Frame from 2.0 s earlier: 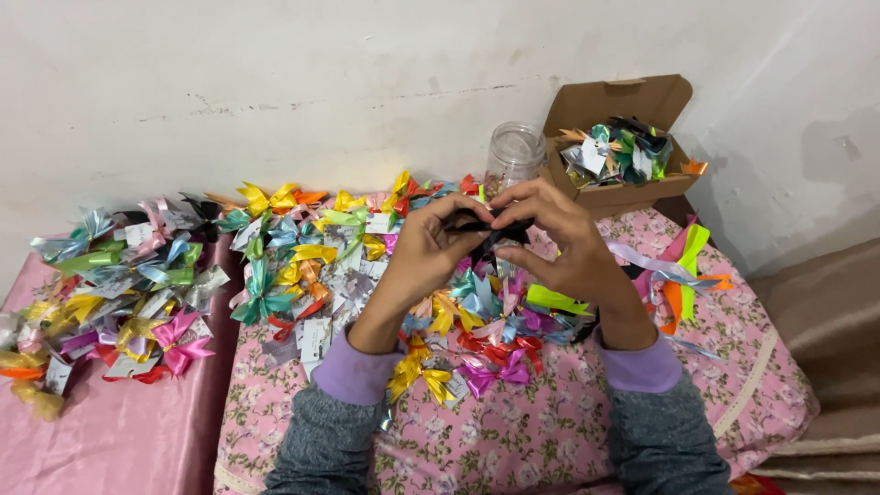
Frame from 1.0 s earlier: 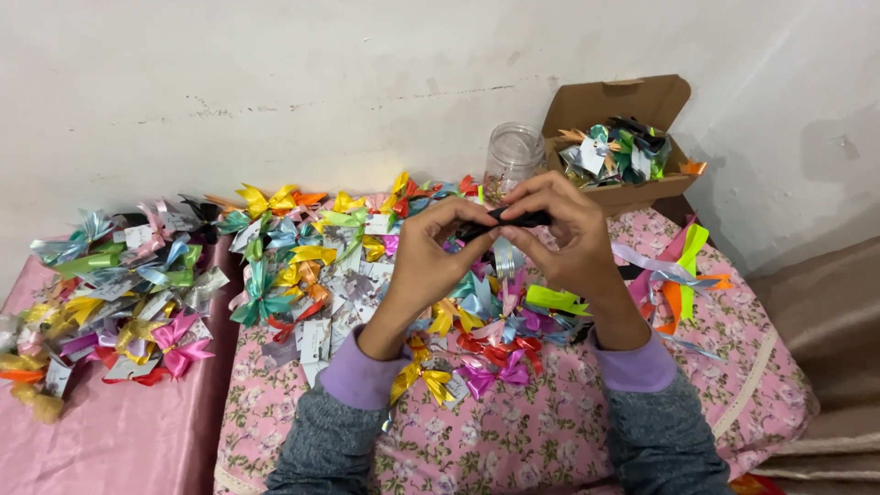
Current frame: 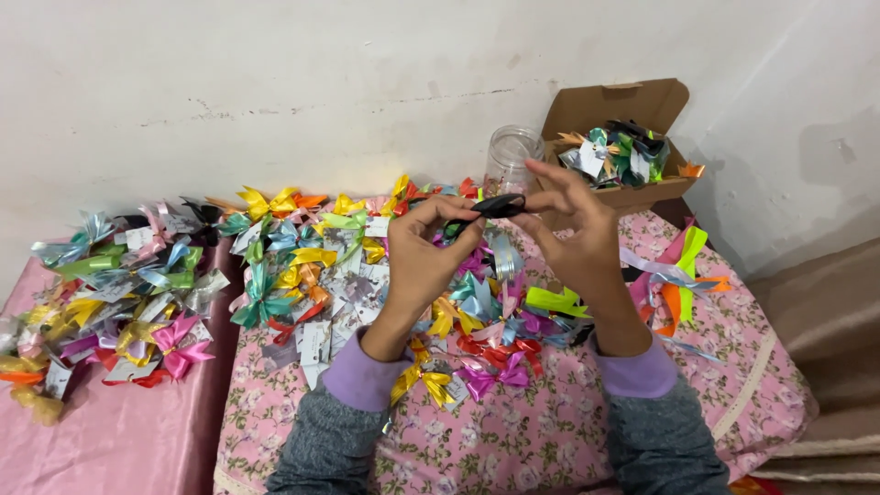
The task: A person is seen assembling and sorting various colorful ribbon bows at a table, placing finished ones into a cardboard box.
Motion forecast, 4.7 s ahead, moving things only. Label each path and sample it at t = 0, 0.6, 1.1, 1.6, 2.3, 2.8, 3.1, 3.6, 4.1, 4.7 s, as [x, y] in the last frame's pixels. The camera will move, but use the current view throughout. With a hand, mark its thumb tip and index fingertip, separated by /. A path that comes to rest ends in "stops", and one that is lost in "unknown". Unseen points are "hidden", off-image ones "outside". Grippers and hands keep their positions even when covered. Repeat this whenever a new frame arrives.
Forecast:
black ribbon bow: [484, 212] [496, 224] [499, 222] [489, 217] [494, 221] [495, 222] [496, 225] [482, 208] [497, 212] [491, 211]
left hand: [484, 223]/[477, 216] [497, 231]/[490, 219] [505, 231]/[499, 216] [491, 227]/[480, 223] [498, 231]/[494, 218] [496, 233]/[493, 217] [499, 239]/[493, 227] [482, 216]/[469, 217] [495, 222]/[483, 222] [490, 224]/[477, 218]
right hand: [514, 217]/[529, 159] [497, 227]/[496, 223] [503, 221]/[505, 219] [502, 223]/[501, 179] [506, 223]/[499, 209] [501, 223]/[500, 221] [501, 224]/[501, 223] [502, 232]/[510, 200] [473, 258]/[507, 165] [490, 242]/[518, 156]

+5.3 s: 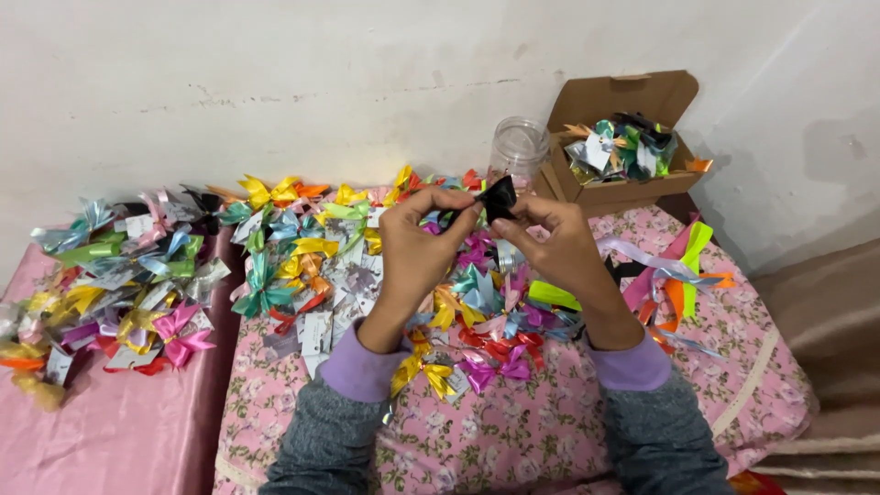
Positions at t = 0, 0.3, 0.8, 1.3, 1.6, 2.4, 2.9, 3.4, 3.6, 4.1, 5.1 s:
black ribbon bow: [485, 201] [467, 191] [448, 183] [449, 182] [451, 181] [451, 182] [454, 184] [451, 184] [454, 182] [452, 184] [458, 192]
left hand: [481, 208]/[471, 202] [465, 202]/[453, 195] [445, 196]/[434, 188] [445, 196]/[434, 189] [449, 195]/[435, 189] [448, 197]/[436, 188] [449, 198]/[437, 190] [448, 199]/[436, 190] [452, 197]/[437, 188] [450, 198]/[437, 189] [454, 207]/[444, 197]
right hand: [493, 222]/[493, 222] [473, 236]/[470, 231] [434, 308]/[426, 309] [419, 307]/[421, 294] [410, 361]/[420, 329] [468, 241]/[460, 230] [561, 237]/[567, 246] [534, 214]/[521, 198] [521, 136]/[515, 136] [475, 162]/[500, 178] [543, 234]/[547, 223]

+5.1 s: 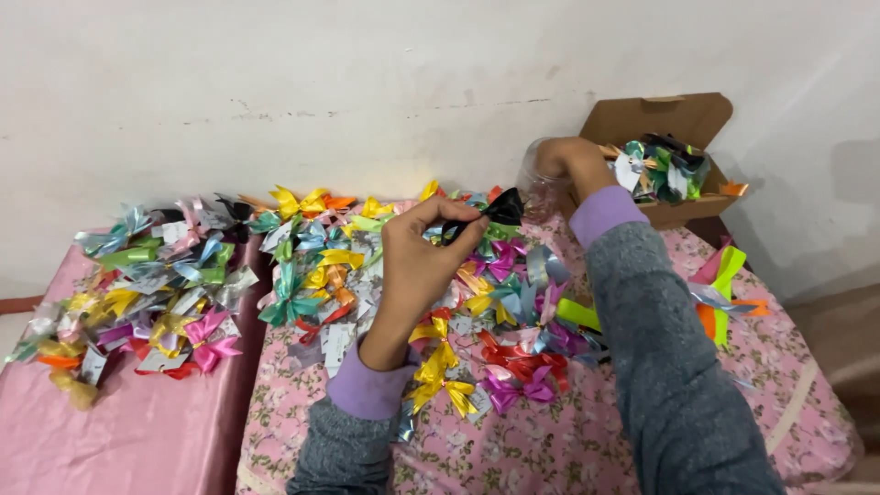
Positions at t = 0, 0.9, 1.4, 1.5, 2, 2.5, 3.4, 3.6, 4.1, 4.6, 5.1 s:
black ribbon bow: [492, 212] [503, 217] [523, 230] [527, 234] [533, 243] [533, 251] [513, 209] [514, 214] [519, 216] [519, 224] [512, 209]
red metallic twist tie: hidden [588, 138] [541, 225] [538, 225] [528, 238] [536, 236] [502, 208] [503, 210] [513, 217] [524, 217] [504, 208]
left hand: [487, 226]/[478, 217] [495, 228]/[491, 212] [517, 240]/[517, 224] [523, 244]/[524, 228] [530, 253]/[530, 236] [536, 259]/[529, 248] [498, 217]/[498, 206] [501, 218]/[499, 208] [511, 223]/[509, 215] [521, 230]/[524, 218] [504, 218]/[501, 204]
right hand: [566, 252]/[571, 241] [603, 151]/[597, 140] [551, 222]/[543, 222] [537, 224]/[538, 228] [528, 233]/[528, 232] [538, 230]/[545, 243] [495, 232]/[531, 190] [491, 240]/[526, 192] [519, 223]/[523, 180] [530, 213]/[538, 208] [529, 209]/[538, 183]

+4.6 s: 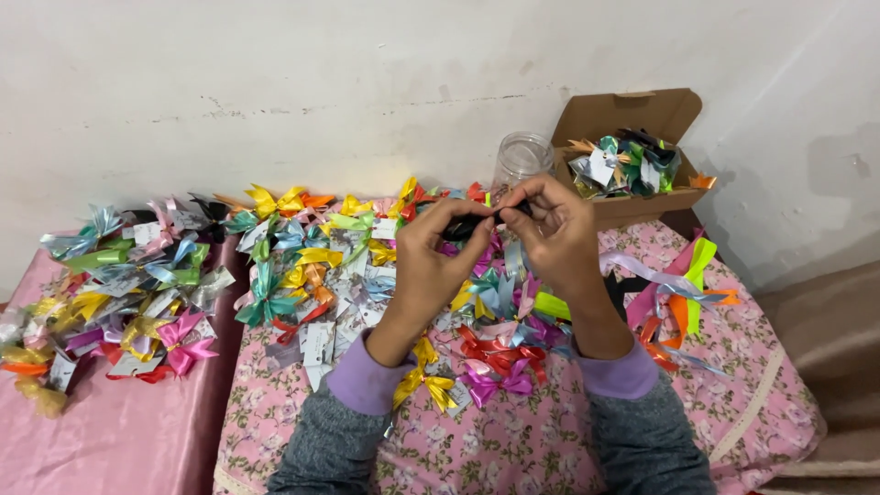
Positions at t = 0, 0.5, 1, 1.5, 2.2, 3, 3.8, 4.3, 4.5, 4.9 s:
black ribbon bow: [490, 217] [482, 202] [479, 229] [498, 237] [479, 226] [480, 228] [500, 212] [488, 202] stops
red metallic twist tie: [494, 210] [474, 202] [493, 218] [504, 217] [494, 216] [498, 219] [496, 218] [482, 212] stops
left hand: [491, 223]/[493, 211] [475, 212]/[471, 198] [498, 229]/[500, 214] [506, 239]/[492, 233] [491, 224]/[481, 212] [495, 230]/[498, 220] [493, 226]/[487, 212] [482, 215]/[472, 202] stops
right hand: [500, 207]/[508, 201] [498, 202]/[505, 176] [492, 218]/[498, 224] [499, 218]/[510, 219] [506, 211]/[500, 213] [506, 215]/[505, 220] [513, 204]/[529, 167] [484, 224]/[493, 223] [500, 218]/[494, 236] [502, 218]/[493, 227]

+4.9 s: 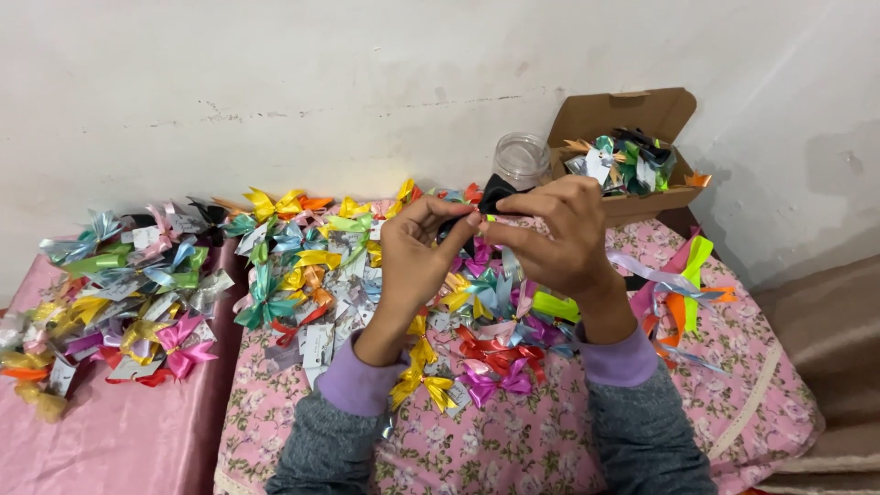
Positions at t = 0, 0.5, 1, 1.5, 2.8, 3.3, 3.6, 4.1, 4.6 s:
black ribbon bow: [485, 205] [490, 215] [489, 213] [473, 227] [478, 240] [477, 240] [472, 228] [497, 236] [496, 236]
red metallic twist tie: [483, 214] [489, 222] [495, 218] [491, 220] [496, 226] [499, 225] [490, 215] [500, 226] [500, 229]
left hand: [481, 220]/[470, 206] [484, 219]/[481, 208] [490, 226]/[484, 206] [485, 228]/[480, 213] [488, 238]/[492, 236] [491, 239]/[494, 232] [479, 230]/[480, 221] [496, 244]/[493, 243] [501, 242]/[499, 223]
right hand: [497, 219]/[488, 228] [494, 220]/[490, 240] [503, 207]/[506, 221] [496, 210]/[492, 217] [499, 218]/[501, 221] [509, 210]/[506, 219] [488, 225]/[497, 219] [498, 226]/[505, 224] [499, 226]/[506, 228]

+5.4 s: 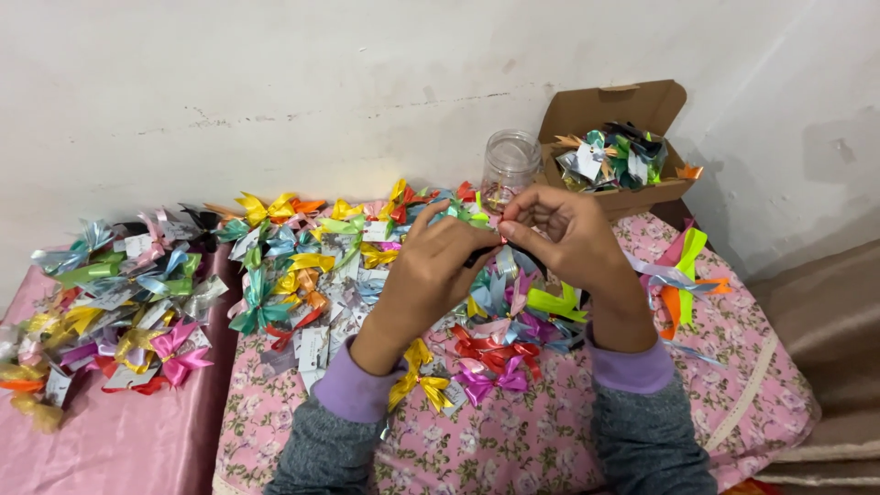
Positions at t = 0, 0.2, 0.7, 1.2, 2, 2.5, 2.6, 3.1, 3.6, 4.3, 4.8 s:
black ribbon bow: [495, 253] [490, 250] [467, 240] [461, 236] [473, 229] [497, 260] [496, 261] [482, 238] [474, 233] [474, 204] [493, 227]
red metallic twist tie: [502, 231] [500, 227] [483, 233] [479, 224] [484, 218] [512, 248] [512, 247] [489, 226] [489, 225] [473, 215] [491, 232]
left hand: [495, 247]/[502, 240] [495, 251]/[502, 240] [483, 236]/[485, 231] [476, 233]/[476, 228] [480, 235]/[481, 223] [498, 254]/[506, 251] [500, 252]/[508, 255] [484, 232]/[482, 226] [483, 233]/[484, 228] [474, 222]/[467, 215] [492, 240]/[486, 225]
right hand: [506, 228]/[509, 221] [501, 226]/[502, 202] [490, 231]/[487, 232] [489, 208]/[479, 217] [496, 217]/[490, 194] [514, 237]/[524, 205] [511, 236]/[521, 211] [506, 221]/[496, 211] [498, 216]/[495, 223] [478, 223]/[485, 222] [509, 222]/[519, 186]

